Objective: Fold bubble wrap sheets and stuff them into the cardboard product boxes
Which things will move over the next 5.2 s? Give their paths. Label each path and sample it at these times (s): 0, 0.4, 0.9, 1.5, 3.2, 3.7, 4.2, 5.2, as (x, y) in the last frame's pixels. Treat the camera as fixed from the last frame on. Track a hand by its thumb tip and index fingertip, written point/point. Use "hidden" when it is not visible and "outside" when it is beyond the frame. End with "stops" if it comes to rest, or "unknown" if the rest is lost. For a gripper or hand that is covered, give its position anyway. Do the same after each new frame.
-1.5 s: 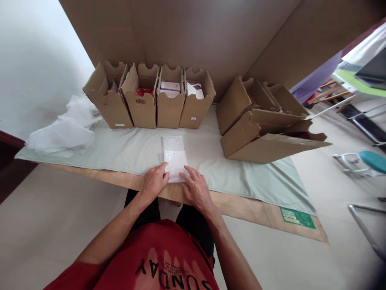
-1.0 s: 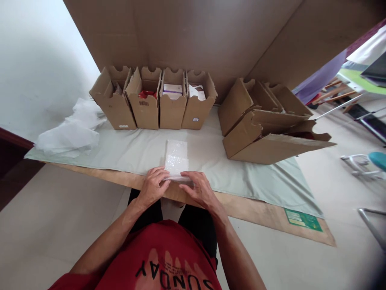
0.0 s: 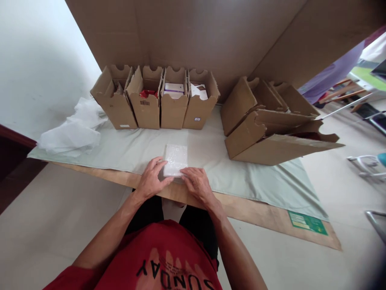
folded white bubble wrap: (176, 162) (176, 165) (172, 162) (177, 178) hidden (294, 147) (281, 147) hidden
cardboard box with red printed packets: (276, 142) (276, 142) (276, 142) (276, 142) (288, 140) (285, 141) (285, 141) (275, 144)
left hand: (170, 176)/(168, 162) (166, 172)/(168, 168) (167, 159)/(164, 153) (178, 178)/(178, 170) (263, 152)/(272, 153) (259, 151)/(267, 151) (258, 151)/(265, 152) unknown
right hand: (182, 175)/(178, 172) (183, 171)/(181, 163) (179, 171)/(175, 162) (183, 179)/(185, 166) unknown

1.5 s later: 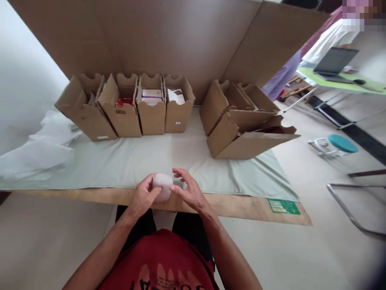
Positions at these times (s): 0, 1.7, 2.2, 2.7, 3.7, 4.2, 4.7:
folded white bubble wrap: (162, 186) hidden (263, 142) (252, 143) hidden hidden hidden
cardboard box with red printed packets: (249, 137) (259, 134) (256, 135) (256, 135) (250, 139) (218, 146) (204, 134)
left hand: (163, 186)/(163, 177) (238, 149)/(246, 149) (235, 149)/(242, 148) (234, 149)/(240, 149) unknown

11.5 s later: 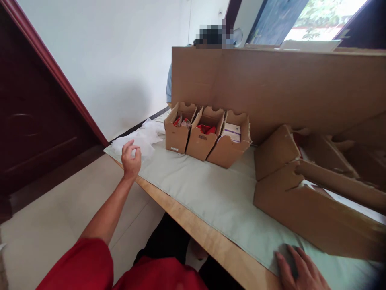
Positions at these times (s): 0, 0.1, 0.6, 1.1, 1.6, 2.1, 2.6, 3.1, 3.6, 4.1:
square bubble wrap sheet: (134, 147) (134, 147) (137, 145) (240, 226) (217, 209) (223, 204) (230, 225) (224, 222) (218, 211) (219, 212)
left hand: (138, 147)/(140, 146) (138, 152)/(140, 151) (147, 153)/(143, 142) (235, 220)/(242, 207) (209, 197)/(214, 194) (213, 190)/(205, 186) (217, 201)/(210, 194) (198, 213)/(196, 209) (192, 203)/(196, 194) (168, 170)/(169, 163)
right hand: (279, 255)/(283, 247) (279, 255)/(283, 247) (280, 257)/(281, 247) (233, 232)/(252, 214) (221, 218)/(227, 204) (226, 211)/(221, 208) (242, 217)/(230, 222) (250, 227)/(251, 220) (239, 215)/(247, 204) (232, 219)/(234, 208)

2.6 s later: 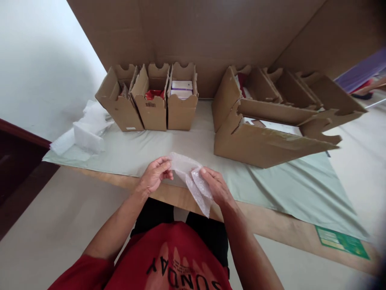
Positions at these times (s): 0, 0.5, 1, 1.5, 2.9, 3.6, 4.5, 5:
square bubble wrap sheet: (192, 179) (190, 177) (184, 170) (188, 171) (304, 144) (129, 160) (76, 149) (76, 149)
long bubble wrap sheet: (88, 138) (88, 138) (88, 138) (88, 138) (184, 171) (180, 175) (187, 173) (189, 189)
left hand: (174, 164)/(172, 159) (165, 181)/(165, 177) (159, 174)/(162, 164) (127, 153)/(125, 145) (161, 148)/(163, 147) (110, 168)/(117, 167) (160, 183)/(161, 167) (166, 167)/(165, 170)
right hand: (199, 168)/(194, 176) (210, 172)/(212, 166) (202, 166)/(207, 154) (198, 172)/(199, 162) (295, 179)/(299, 184) (160, 175)/(160, 173) (216, 182)/(215, 170) (250, 185)/(242, 184)

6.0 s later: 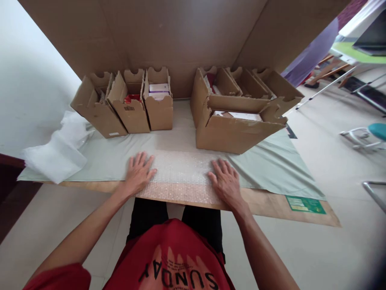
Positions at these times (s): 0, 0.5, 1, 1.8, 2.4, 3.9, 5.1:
long bubble wrap sheet: (180, 177) (179, 176) (181, 177) (180, 181) (183, 181) (181, 178) (176, 157)
left hand: (153, 168)/(152, 156) (165, 170)/(165, 158) (164, 202)/(167, 180) (143, 184)/(145, 181) (144, 178)/(144, 167) (164, 138)/(167, 138) (166, 175)/(166, 181)
right hand: (212, 172)/(214, 161) (195, 175)/(196, 164) (201, 195)/(201, 179) (222, 185)/(219, 186) (219, 185)/(223, 176) (195, 206)/(199, 185) (190, 181)/(190, 170)

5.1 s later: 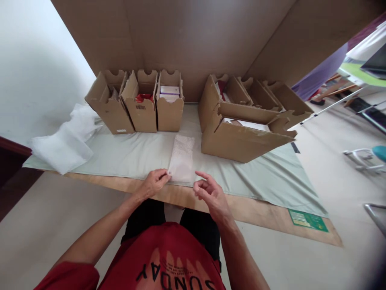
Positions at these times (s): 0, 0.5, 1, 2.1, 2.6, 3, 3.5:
left hand: (170, 176)/(169, 182) (175, 176)/(173, 175) (174, 167)/(168, 175) (173, 165)/(171, 163) (168, 180)/(178, 173) (171, 174)/(174, 171) (174, 165)/(174, 159)
right hand: (195, 185)/(195, 173) (187, 173)/(187, 176) (190, 173)/(189, 175) (178, 183)/(178, 171) (182, 179)/(178, 174) (185, 177)/(184, 171) (186, 177)/(184, 166)

